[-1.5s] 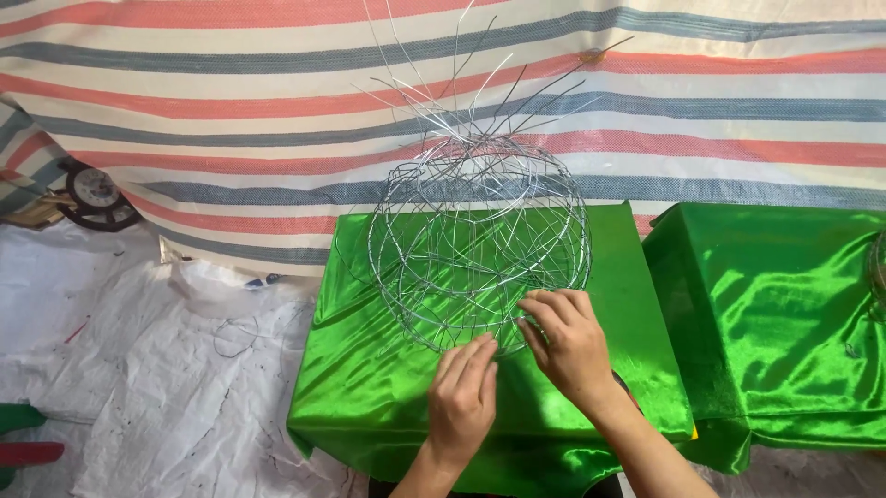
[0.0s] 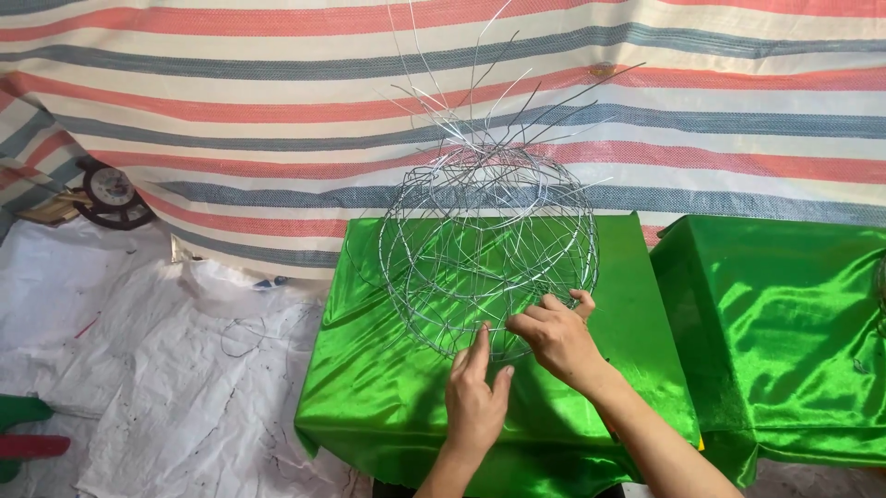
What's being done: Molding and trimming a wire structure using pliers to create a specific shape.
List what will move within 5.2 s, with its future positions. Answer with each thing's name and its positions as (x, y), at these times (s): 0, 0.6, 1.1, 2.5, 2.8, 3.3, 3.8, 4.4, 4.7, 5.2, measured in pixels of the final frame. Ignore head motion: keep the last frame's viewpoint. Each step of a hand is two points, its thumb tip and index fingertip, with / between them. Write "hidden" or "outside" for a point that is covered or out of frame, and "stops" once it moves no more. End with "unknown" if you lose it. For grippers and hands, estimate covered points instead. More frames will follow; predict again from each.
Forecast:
round silver wire frame: (489, 255) (488, 254) (484, 250) (481, 235) (478, 237) (477, 236) (483, 236) (490, 236) stops
red-handled pliers: hidden hidden (595, 366) hidden (527, 352) (521, 330) (531, 327) (531, 325) (534, 326) (534, 345)
left hand: (512, 368)/(482, 322) (457, 320)/(462, 298) (472, 300)/(478, 276) (479, 296)/(496, 281) (474, 315)/(494, 298) (473, 313)/(494, 302) (479, 309)/(488, 313) (484, 307)/(491, 314) (495, 295)/(500, 293) (478, 289)/(489, 286)
right hand: (515, 322)/(513, 330) (528, 336)/(527, 326) (588, 393)/(605, 397) unknown

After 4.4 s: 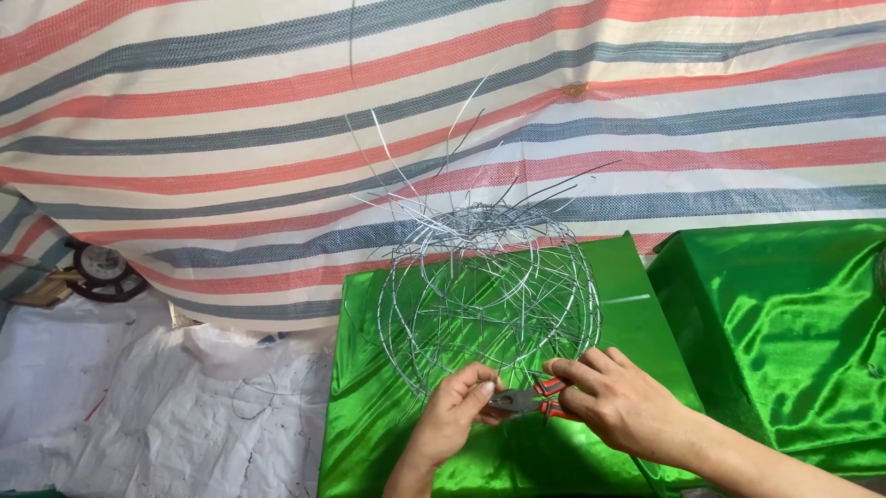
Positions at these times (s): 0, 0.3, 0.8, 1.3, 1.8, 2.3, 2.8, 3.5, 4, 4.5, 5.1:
red-handled pliers: (543, 401) (546, 399) (548, 413) (555, 411) (553, 407) (550, 410) (538, 454) (523, 449) (520, 450) (533, 460) (526, 451)
left hand: (493, 385)/(501, 392) (502, 372)/(507, 367) (485, 367)/(495, 361) (491, 372)/(500, 369) (499, 376)/(495, 377) (485, 384)/(482, 384) (474, 391)/(467, 383) (476, 402)/(467, 400) (481, 410)/(477, 409) (486, 406)/(485, 399) (484, 412)/(484, 404)
right hand: (555, 413)/(574, 401) (573, 408)/(571, 396) (559, 429)/(570, 411) (598, 432)/(563, 414) (576, 426)/(583, 411) (566, 424)/(577, 405) outside/(515, 479) outside/(511, 494) outside/(500, 478) outside outside

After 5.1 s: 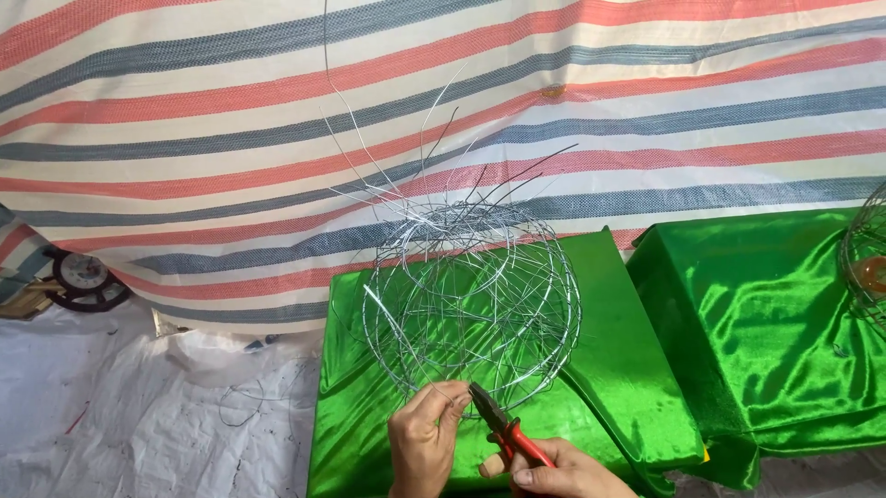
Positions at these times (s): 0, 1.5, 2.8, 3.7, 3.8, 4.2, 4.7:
red-handled pliers: (508, 433) (539, 410) (523, 419) (592, 392) (615, 386) (623, 395) (642, 455)
left hand: (467, 396)/(467, 389) (481, 405)/(471, 377) (489, 390)/(468, 355) (477, 382)/(483, 362) (477, 382)/(480, 360) (489, 392)/(494, 340) (498, 389)/(490, 337)
right hand: (516, 478)/(506, 481) (537, 420)/(546, 394) (536, 429)/(543, 406) (579, 426)/(582, 396) (598, 416)/(614, 390) (607, 421)/(626, 404) (536, 398)/(537, 377)

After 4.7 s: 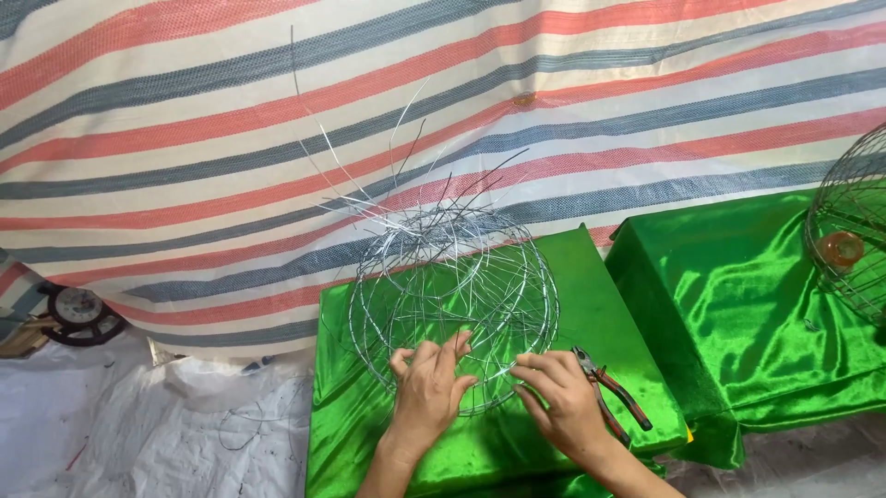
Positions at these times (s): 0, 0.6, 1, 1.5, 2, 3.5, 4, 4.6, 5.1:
round silver wire frame: (454, 310) (449, 311) (442, 315) (436, 312) (436, 314) (447, 308) stops
left hand: (478, 382)/(466, 331) (474, 374)/(462, 338) (473, 380)/(469, 366) (473, 379)/(469, 383) (475, 380)/(469, 382) (473, 365)/(453, 343) (470, 361)/(439, 328) (465, 401)/(458, 374) (466, 391)/(454, 355)
right hand: (513, 387)/(513, 367) (486, 339)/(484, 325) (451, 305)/(442, 286) (434, 326)/(436, 304) (446, 320)/(450, 313) (472, 352)/(478, 326) (481, 342)/(470, 320) (448, 305)/(455, 303) (443, 326)/(465, 336)

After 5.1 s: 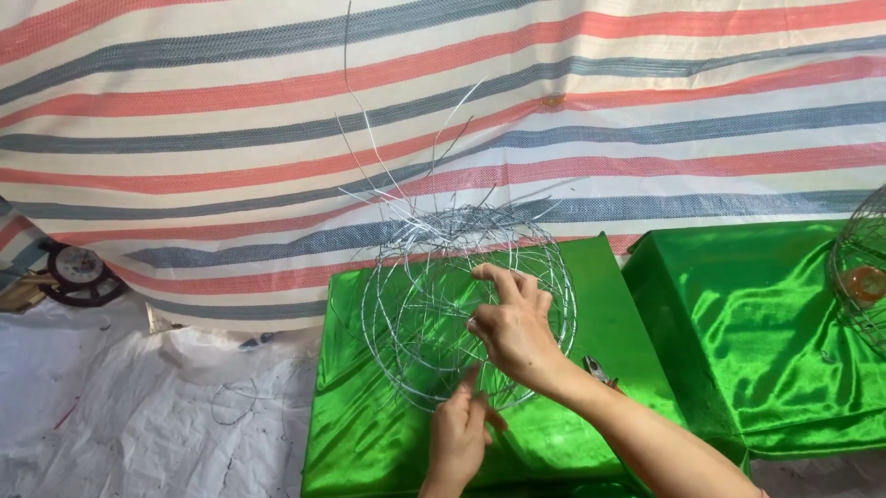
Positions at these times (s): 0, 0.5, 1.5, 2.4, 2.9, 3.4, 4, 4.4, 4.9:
left hand: (484, 394)/(472, 356) (479, 397)/(485, 363) (470, 384)/(471, 399) (441, 481)/(441, 489) (484, 475)/(462, 414) (476, 424)/(474, 441) (469, 409)/(462, 392) (466, 368)/(467, 342) (465, 390)/(462, 379)
right hand: (468, 326)/(490, 339) (470, 322)/(490, 337) (489, 356)/(496, 333) (471, 364)/(480, 353) (467, 380)/(471, 368) (478, 366)/(474, 360) (497, 390)/(502, 375) (488, 425)/(488, 410) (474, 363)/(473, 344)

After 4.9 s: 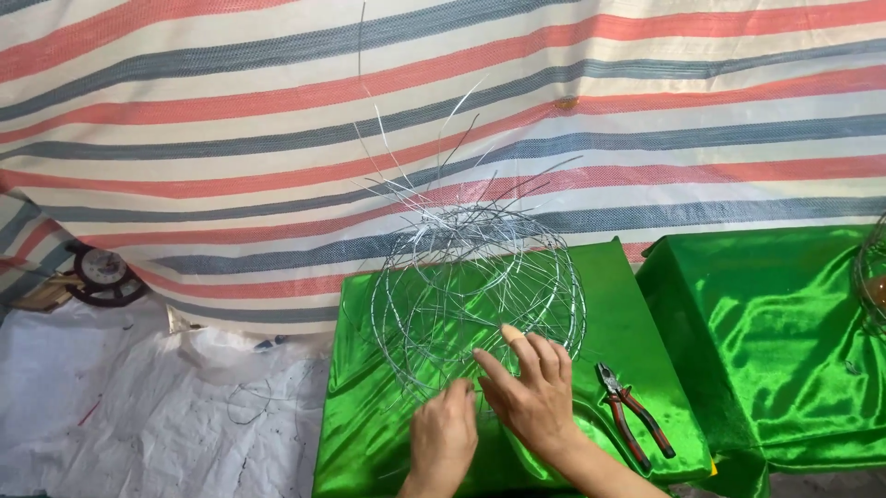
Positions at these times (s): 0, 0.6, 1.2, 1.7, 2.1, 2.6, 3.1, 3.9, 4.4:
left hand: (473, 396)/(471, 385) (465, 398)/(471, 397) (474, 389)/(466, 384) (478, 394)/(477, 395) (485, 395)/(482, 395) (472, 398)/(474, 386) (499, 406)/(482, 377) (520, 396)/(480, 353) (505, 380)/(496, 351)
right hand: (482, 369)/(481, 350) (487, 361)/(474, 347) (505, 389)/(510, 374) (511, 380)/(504, 366) (503, 370)/(508, 365) (503, 368)/(504, 360) (496, 358)/(486, 350) (522, 338)/(502, 329) (498, 343)/(487, 333)

